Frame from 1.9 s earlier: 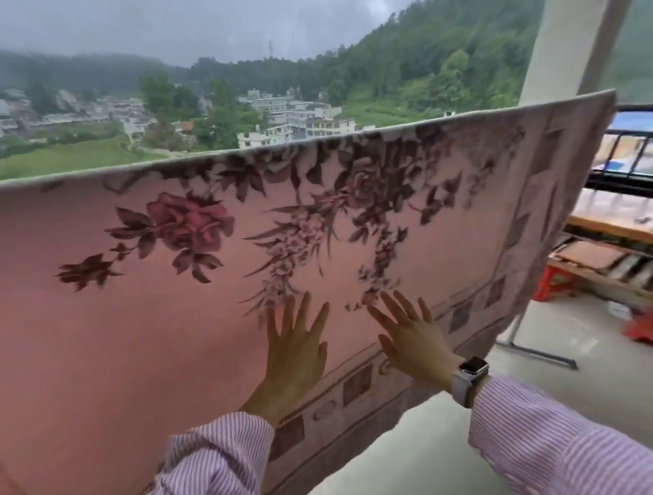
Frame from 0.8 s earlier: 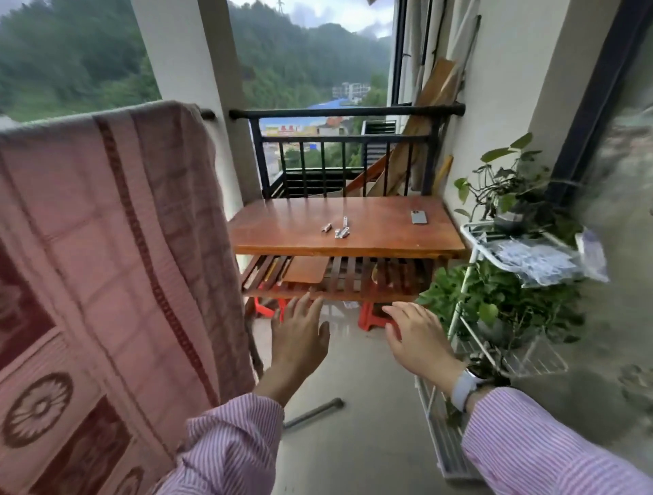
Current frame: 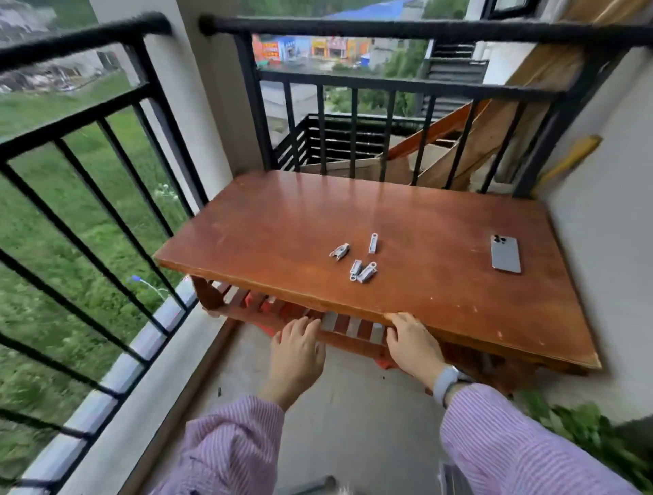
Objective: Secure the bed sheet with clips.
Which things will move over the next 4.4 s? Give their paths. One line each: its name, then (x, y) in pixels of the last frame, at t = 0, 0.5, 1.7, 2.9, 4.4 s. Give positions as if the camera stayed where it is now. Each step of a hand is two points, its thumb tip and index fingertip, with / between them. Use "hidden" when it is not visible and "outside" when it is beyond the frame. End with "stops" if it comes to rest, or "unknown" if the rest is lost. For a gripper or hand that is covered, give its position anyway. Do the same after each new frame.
white plastic clip: (368, 272) (368, 272) outside outside outside
left hand: (321, 339)/(317, 315) (338, 292)/(329, 277) outside outside outside
right hand: (391, 325)/(385, 312) (371, 270)/(363, 263) outside outside outside

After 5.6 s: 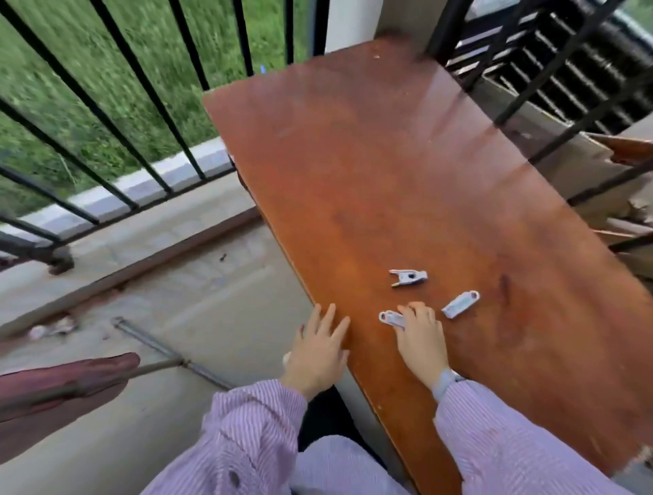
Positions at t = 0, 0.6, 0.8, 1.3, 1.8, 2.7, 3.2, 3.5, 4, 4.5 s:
white plastic clip: (393, 319) (160, 298) (5, 354) outside outside outside outside outside outside hidden
left hand: (346, 344)/(347, 310) (87, 367)/(82, 364) outside outside outside outside outside outside (3, 416)/outside (335, 309)/(331, 273)
right hand: (396, 319)/(400, 301) (167, 314)/(140, 294) (8, 372)/outside outside outside outside outside outside (61, 376)/(51, 344) (377, 293)/(373, 263)

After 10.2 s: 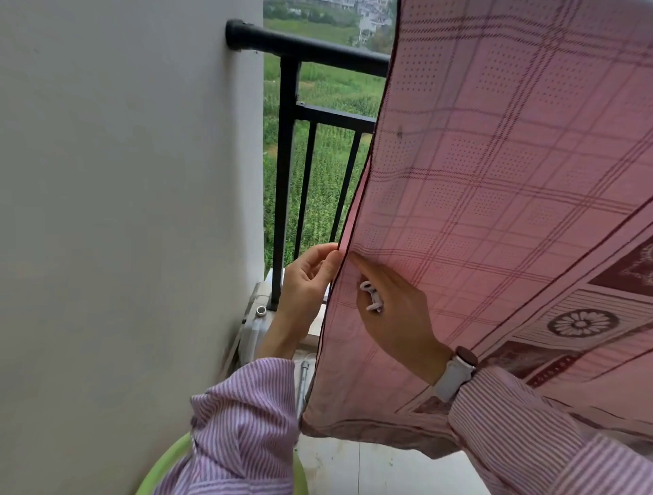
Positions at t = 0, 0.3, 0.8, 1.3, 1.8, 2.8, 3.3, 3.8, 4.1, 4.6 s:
white plastic clip: (372, 297) (399, 289) (392, 227) (359, 216) (356, 227) hidden hidden hidden hidden hidden
left hand: (342, 254)/(349, 249) (365, 262)/(364, 245) (345, 256)/(346, 241) (338, 260)/(342, 257) (337, 262)/(343, 259) outside outside outside outside outside
right hand: (362, 286)/(351, 253) (365, 288)/(365, 254) (378, 248)/(371, 220) (357, 218)/(347, 195) (357, 227)/(347, 195) outside outside outside outside outside

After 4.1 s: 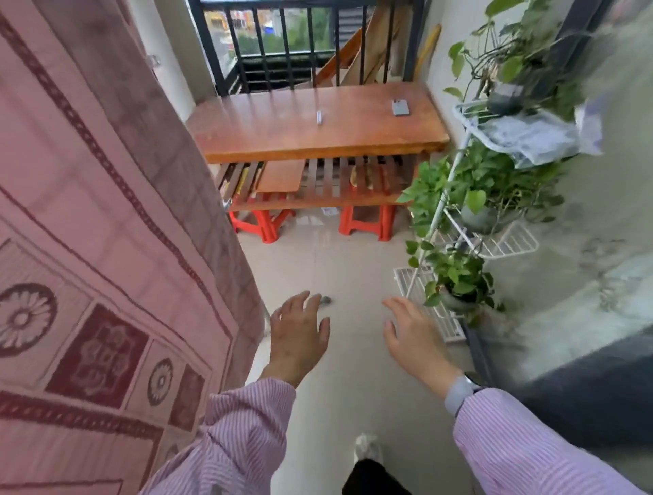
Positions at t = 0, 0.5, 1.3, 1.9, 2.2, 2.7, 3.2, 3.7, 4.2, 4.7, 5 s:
white plastic clip: (319, 117) (319, 117) (319, 117) (275, 121) (259, 157) (281, 313) hidden hidden hidden hidden hidden
left hand: (325, 314)/(318, 291) (298, 183)/(294, 175) (295, 138)/(285, 132) (268, 139)/(257, 143) (270, 177)/(253, 181) (328, 358)/(321, 392) unknown
right hand: (389, 319)/(385, 301) (339, 177)/(337, 179) (317, 114)/(322, 115) (274, 120)/(275, 120) (259, 158)/(249, 158) (284, 316)/(285, 324) unknown

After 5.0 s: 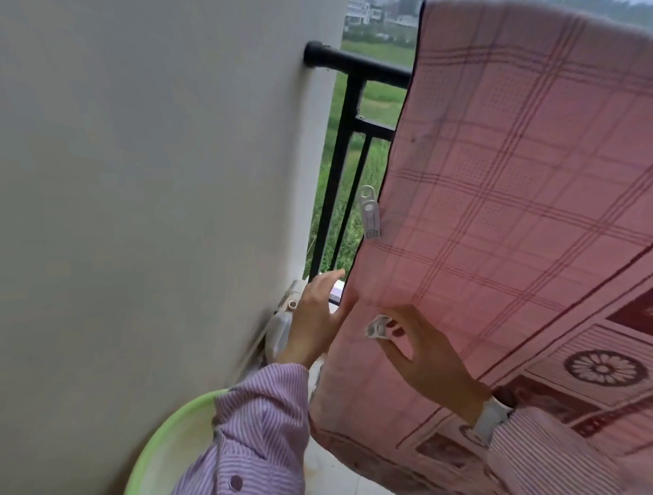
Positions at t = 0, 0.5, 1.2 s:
white plastic clip: (379, 328) (375, 306) (351, 268)
left hand: (355, 294)/(345, 273) (353, 284)/(346, 288) (357, 284)/(350, 287)
right hand: (376, 336)/(377, 314) (373, 314)/(376, 293) (352, 271)/(352, 255)

